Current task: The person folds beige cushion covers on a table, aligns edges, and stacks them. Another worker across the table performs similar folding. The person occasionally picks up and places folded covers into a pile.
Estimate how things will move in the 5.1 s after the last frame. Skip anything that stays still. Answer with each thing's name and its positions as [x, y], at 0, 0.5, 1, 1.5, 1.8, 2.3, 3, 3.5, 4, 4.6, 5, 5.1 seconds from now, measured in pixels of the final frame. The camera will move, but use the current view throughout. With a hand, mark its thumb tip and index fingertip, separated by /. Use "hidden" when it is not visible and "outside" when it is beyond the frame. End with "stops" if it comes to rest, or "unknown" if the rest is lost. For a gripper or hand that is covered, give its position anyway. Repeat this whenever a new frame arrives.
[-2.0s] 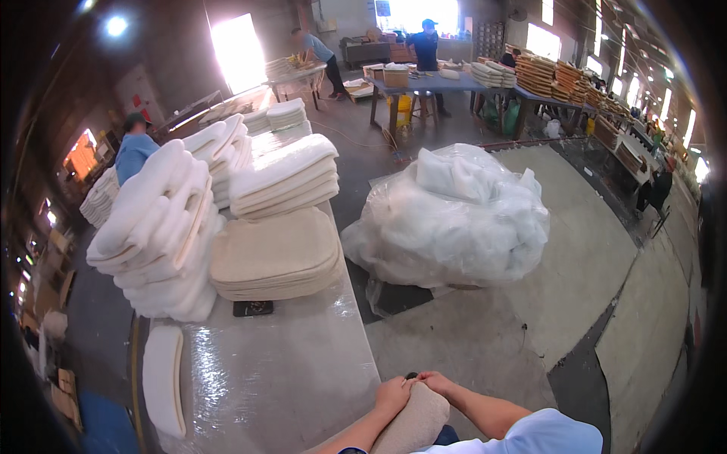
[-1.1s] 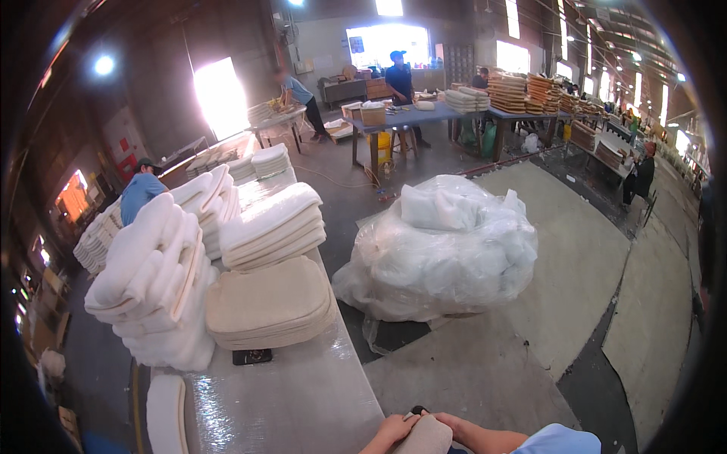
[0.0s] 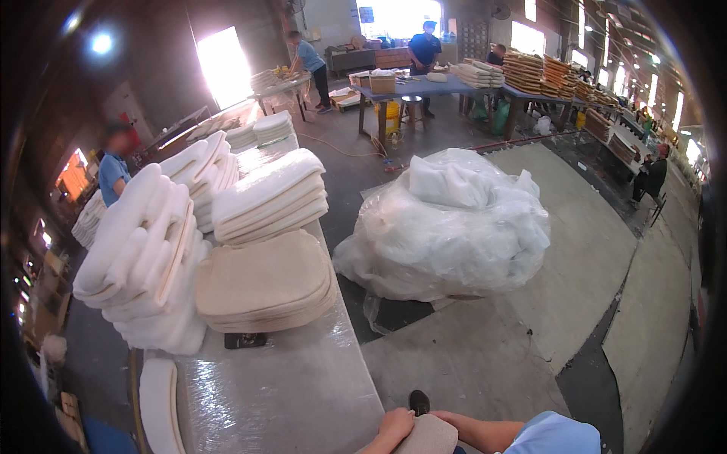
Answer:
beige fabric-covered cushion: [427, 439] outside outside outside outside [312, 432] outside outside outside outside outside outside
left hand: [415, 408]/[406, 416] [443, 414]/[445, 419] [428, 414]/[430, 411] outside outside outside/[310, 450] outside outside [365, 446]/[351, 447] [396, 406]/[389, 420] [375, 409]/[370, 417] [383, 407]/[375, 413]
right hand: [424, 416]/[417, 420] [414, 415]/[407, 418] [412, 409]/[407, 410] [434, 334]/[437, 301] [406, 408]/[405, 413] [411, 421]/[390, 403] [404, 444]/[404, 422] [399, 450]/[399, 443] [405, 445]/[403, 442] [414, 426]/[396, 428] [423, 413]/[403, 419] [422, 414]/[401, 422]

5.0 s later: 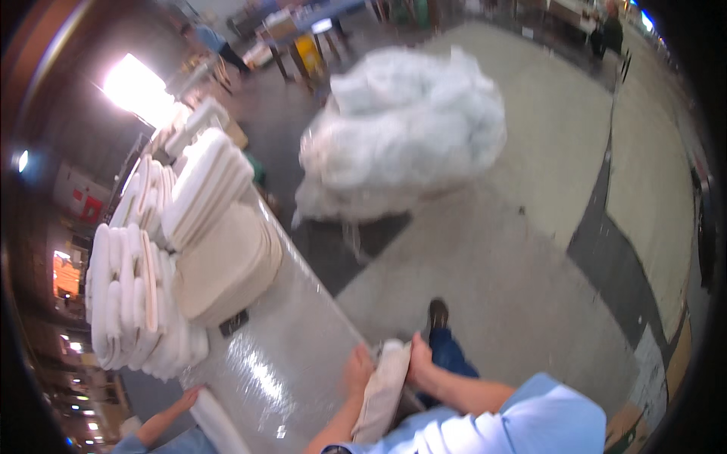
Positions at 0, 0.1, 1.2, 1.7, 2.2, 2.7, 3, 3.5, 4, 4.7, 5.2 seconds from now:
beige fabric-covered cushion: [382, 393] [380, 398] [381, 386] [381, 386] [383, 387] [382, 387] [384, 387] [397, 383] [415, 380] [432, 407] [398, 402]
left hand: [364, 343]/[366, 351] [370, 339]/[368, 347] [416, 348]/[413, 347] [421, 357]/[409, 356] [422, 359]/[410, 359] [421, 362]/[411, 354] [423, 359]/[416, 356] [420, 337]/[411, 338] [413, 340]/[408, 338] [431, 349]/[427, 353] [402, 350]/[402, 353]
right hand: [419, 333]/[402, 344] [418, 334]/[400, 347] [418, 338]/[402, 348] [421, 338]/[409, 352] [421, 337]/[401, 343] [424, 337]/[401, 340] [427, 339]/[406, 345] [419, 328]/[405, 337] [420, 330]/[413, 337] [427, 357]/[424, 360] [428, 338]/[423, 350]

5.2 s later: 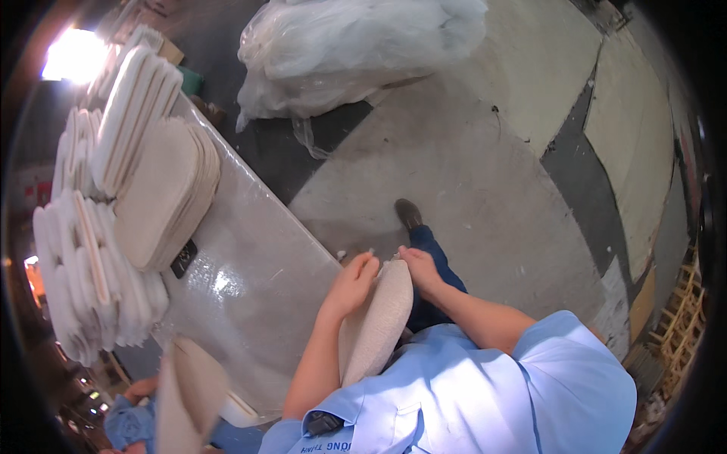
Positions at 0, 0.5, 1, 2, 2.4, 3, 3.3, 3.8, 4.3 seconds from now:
beige fabric-covered cushion: [377, 325] [384, 323] [379, 334] [370, 333] [370, 334] [368, 333] [307, 293] [338, 325] [344, 323]
left hand: [374, 263]/[374, 265] [369, 278]/[356, 285] [337, 319]/[336, 318] [324, 343]/[324, 345] [314, 348]/[316, 348] [377, 354]/[361, 344] [295, 333]/[284, 319] [306, 306]/[324, 294] [315, 307]/[318, 305]
right hand: [401, 246]/[396, 260] [402, 245]/[389, 269] [375, 285]/[381, 274] [347, 290]/[353, 276] [347, 292]/[354, 275] [357, 315]/[361, 292] [325, 291]/[322, 293] [327, 302]/[319, 293] [348, 287]/[339, 281]

